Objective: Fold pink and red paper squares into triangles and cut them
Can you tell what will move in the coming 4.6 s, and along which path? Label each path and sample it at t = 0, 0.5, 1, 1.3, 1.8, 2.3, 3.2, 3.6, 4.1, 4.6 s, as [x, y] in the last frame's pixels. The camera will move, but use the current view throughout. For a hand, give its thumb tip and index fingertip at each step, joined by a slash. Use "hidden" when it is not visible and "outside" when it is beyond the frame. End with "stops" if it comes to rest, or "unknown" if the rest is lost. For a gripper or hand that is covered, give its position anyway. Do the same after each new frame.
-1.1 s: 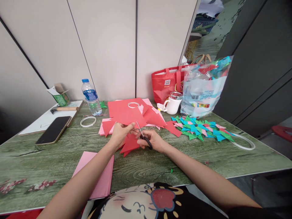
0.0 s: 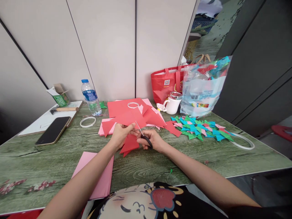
folded red paper: [131, 119] [133, 118] [136, 120] [135, 120] [135, 120] [136, 120] [137, 122] stops
right hand: [137, 142]/[139, 140] [137, 143]/[137, 136] [138, 142]/[136, 136] [138, 142]/[136, 137] [138, 141]/[138, 138] [138, 140]/[138, 138] [141, 140]/[138, 131] [140, 138]/[139, 134] [139, 138]/[142, 135] [139, 138]/[142, 136]

